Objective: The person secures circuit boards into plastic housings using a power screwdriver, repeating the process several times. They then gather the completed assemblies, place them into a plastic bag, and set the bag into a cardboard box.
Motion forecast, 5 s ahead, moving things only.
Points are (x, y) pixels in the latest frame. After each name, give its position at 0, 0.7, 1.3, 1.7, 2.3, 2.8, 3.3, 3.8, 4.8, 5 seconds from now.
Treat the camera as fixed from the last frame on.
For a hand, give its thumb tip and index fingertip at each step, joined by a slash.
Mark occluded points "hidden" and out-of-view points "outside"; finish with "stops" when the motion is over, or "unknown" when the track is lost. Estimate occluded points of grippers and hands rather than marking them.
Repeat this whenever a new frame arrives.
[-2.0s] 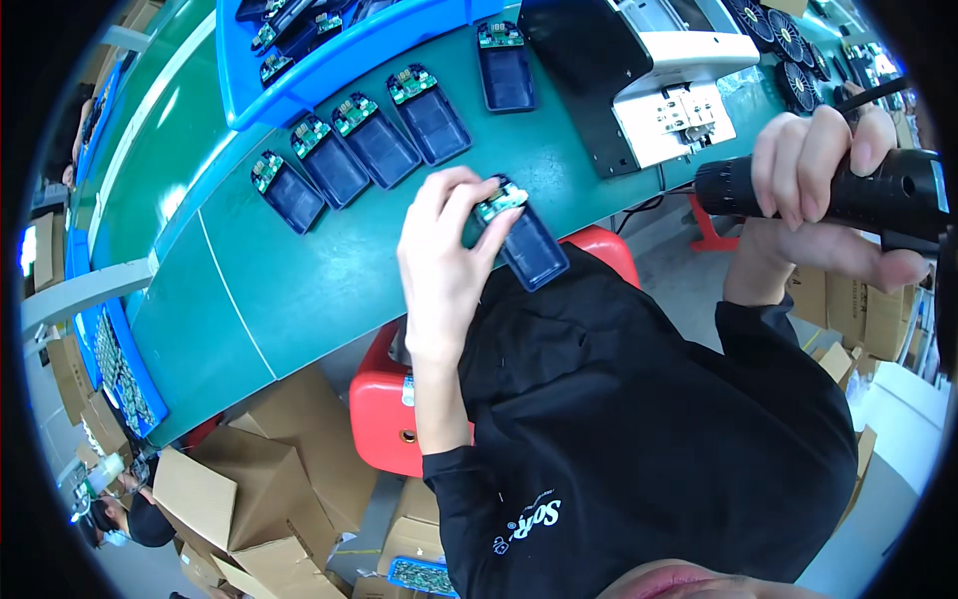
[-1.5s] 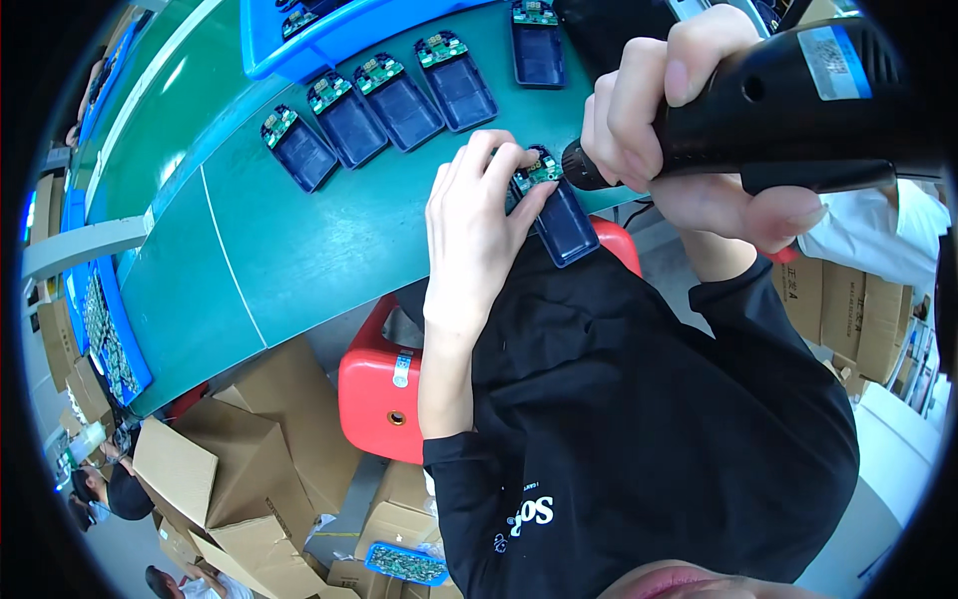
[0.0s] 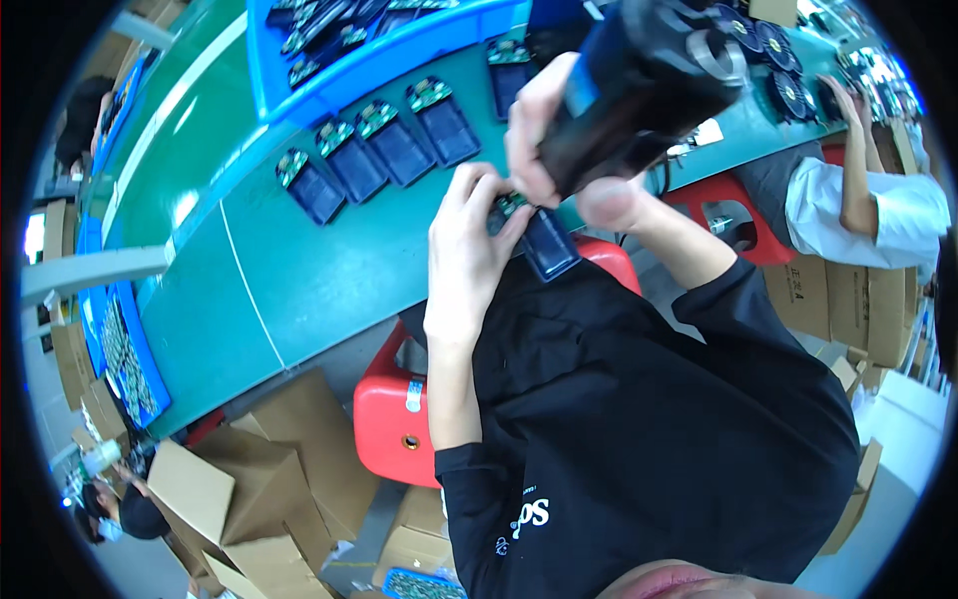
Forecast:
black power screwdriver: (629, 97) (695, 6) (739, 68) (739, 68) (739, 68) (739, 68) hidden hidden hidden hidden
dark plastic housing with circuit board: (539, 237) (394, 203) (407, 152) (381, 150) (314, 177) outside hidden hidden hidden hidden
bunch of dark housings with circuit boards: (392, 144) (392, 144) (392, 144) (387, 142) (309, 170) outside (346, 11) hidden hidden hidden
left hand: (528, 211)/(508, 187) (383, 187)/(355, 160) (373, 145)/(349, 129) (356, 160)/(309, 162) (320, 175)/(307, 159) outside (288, 33)/(274, 33) (140, 445)/(152, 415) (224, 491)/(213, 478) (221, 567)/(211, 571)
right hand: (613, 212)/(536, 115) (693, 28)/(697, 12) (492, 230)/(471, 174) (381, 172)/(389, 103) (337, 211)/(301, 175) outside outside (468, 195)/(461, 195) (481, 146)/(476, 135) (427, 155)/(418, 143)

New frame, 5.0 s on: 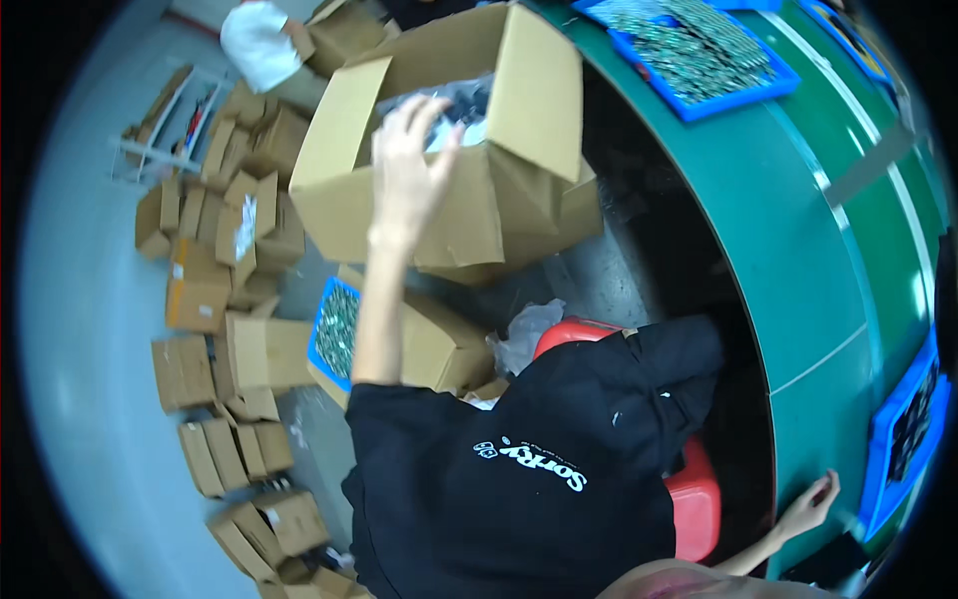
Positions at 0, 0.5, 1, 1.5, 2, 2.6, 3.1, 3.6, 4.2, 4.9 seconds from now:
clear plastic bag of housings: hidden (472, 111) (509, 112) (465, 55) (672, 56) (773, 152) (769, 154) (784, 138) (807, 127) (690, 133)
left hand: (459, 128)/(442, 102) (455, 98)/(442, 97) (511, 94)/(488, 96) (438, 36)/(453, 32) (632, 31)/(655, 26) (749, 147)/(745, 135) (754, 148)/(753, 136) (788, 189)/(765, 103) (791, 191)/(777, 115) (726, 174)/(742, 151)
right hand: (825, 479)/(832, 472) (778, 234)/(784, 216) (787, 253)/(790, 246) (771, 239)/(773, 230) (673, 118)/(748, 90) (813, 159)/(813, 157) (778, 147)/(782, 155) (790, 99)/(790, 106) (850, 95)/(842, 106) (756, 171)/(752, 173)

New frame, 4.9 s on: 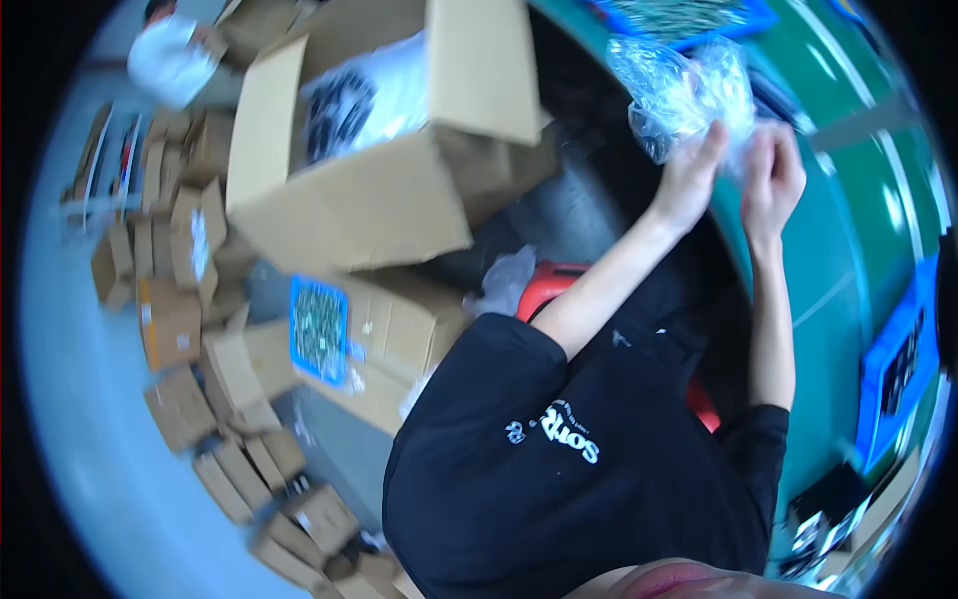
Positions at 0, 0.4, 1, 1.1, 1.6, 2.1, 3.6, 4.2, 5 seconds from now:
clear plastic bag of housings: (684, 97) (461, 384) (395, 374) (395, 374) hidden hidden hidden hidden hidden
clear plastic bags of housings: (384, 109) (384, 109) (384, 109) (384, 109) (384, 109) (382, 87) (825, 131) (812, 128) (802, 118)
left hand: (722, 140)/(735, 109) (478, 383)/(476, 368) (417, 282)/(422, 280) (365, 146)/(365, 141) (422, 116)/(394, 133) (406, 83)/(406, 91) (732, 60)/(749, 53) (726, 66)/(741, 61) (810, 143)/(799, 75)
right hand: (752, 133)/(745, 133) (662, 226)/(651, 217) (676, 230)/(670, 224) (692, 229)/(686, 223) (712, 224)/(711, 219) (708, 214)/(706, 209) (818, 129)/(828, 126) (804, 108)/(792, 103) (823, 78)/(812, 87)

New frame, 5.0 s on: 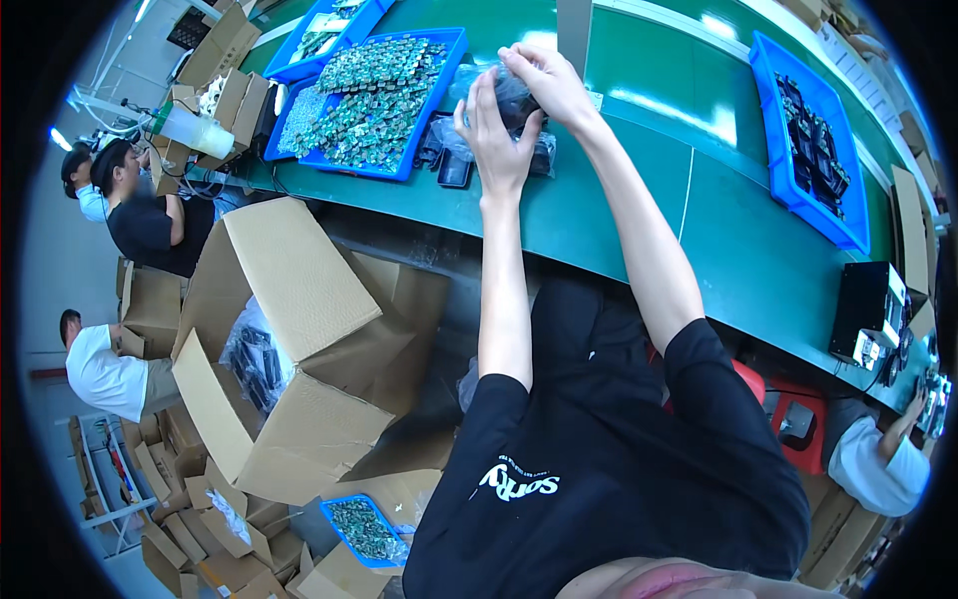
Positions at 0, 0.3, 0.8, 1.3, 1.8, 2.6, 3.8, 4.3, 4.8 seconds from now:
clear plastic bags of housings: (506, 112) (523, 106) (516, 122) (503, 130) (522, 136) (508, 106) (653, 126) (570, 148) (453, 310)
left hand: (546, 111)/(484, 73) (557, 141)/(493, 89) (541, 175)/(534, 154) (501, 138)/(485, 126) (513, 90)/(507, 79) (561, 137)/(492, 96) (539, 65)/(573, 52) (474, 107)/(475, 69) (464, 318)/(455, 289)
right hand: (500, 53)/(505, 67) (558, 34)/(557, 59) (574, 91)/(581, 99) (536, 183)/(535, 165) (551, 134)/(560, 131) (512, 75)/(525, 76) (702, 111)/(698, 129) (621, 119)/(616, 132) (473, 313)/(469, 302)

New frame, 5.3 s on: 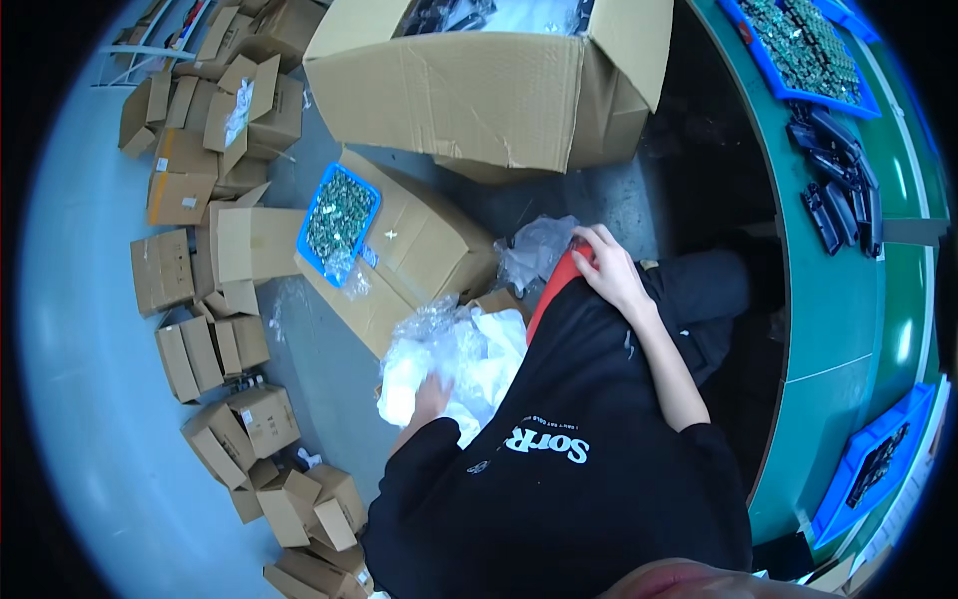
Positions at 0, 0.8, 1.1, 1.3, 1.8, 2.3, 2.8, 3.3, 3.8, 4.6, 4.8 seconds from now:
clear plastic bag of housings: hidden (573, 52) (584, 68) (587, 59) (570, 49) (567, 55) outside outside (877, 157) (881, 249) (879, 255)
left hand: (457, 381)/(438, 374) (561, 12)/(530, 17) (608, 70)/(568, 42) (610, 60)/(577, 33) (590, 32)/(576, 30) (595, 36)/(591, 39) outside outside (840, 78)/(846, 88) (868, 257)/(867, 198) (860, 298)/(888, 244)
right hand: (578, 256)/(575, 233) (682, 262)/(678, 256) (671, 258)/(669, 254) (670, 253)/(668, 250) (671, 254)/(669, 251) (669, 256)/(669, 252) (676, 251)/(673, 246) (750, 49)/(759, 39) (886, 172)/(889, 181) (901, 279)/(896, 277) (898, 272)/(896, 272)

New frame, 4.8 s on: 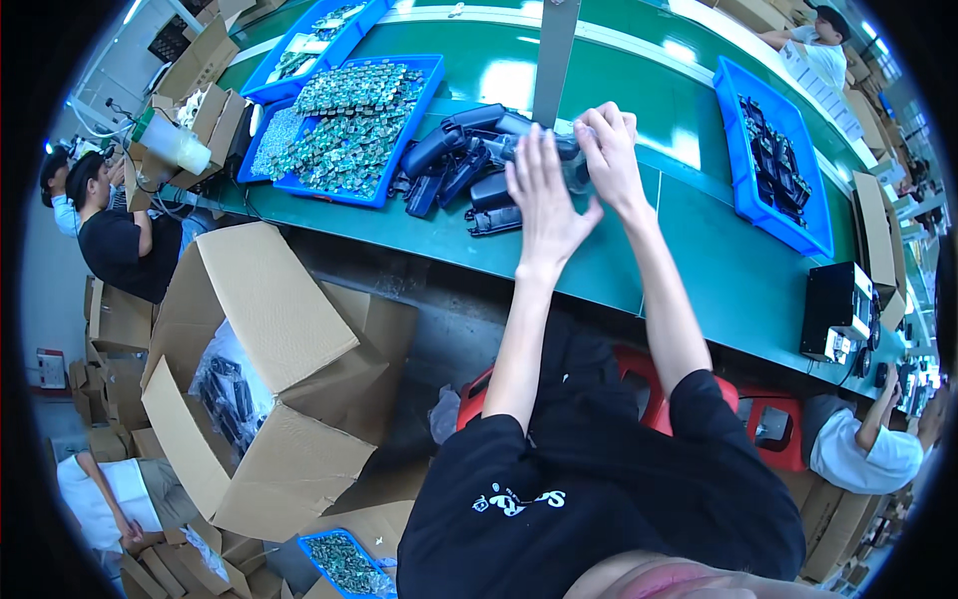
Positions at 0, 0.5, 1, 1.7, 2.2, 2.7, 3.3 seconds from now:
clear plastic bag of housings: (557, 153) (565, 147) (613, 146) (552, 162) (575, 188) (492, 552) (516, 517)
left hand: (595, 187)/(549, 135) (621, 156)/(591, 107) (625, 160)/(618, 128) (575, 223)/(531, 184) (595, 253)/(557, 201) (510, 532)/(500, 532) (543, 496)/(538, 495)
right hand: (583, 125)/(584, 125) (599, 104)/(594, 115) (659, 119)/(640, 118) (582, 149)/(583, 139) (619, 189)/(614, 172) (492, 433)/(472, 430) (537, 381)/(528, 378)

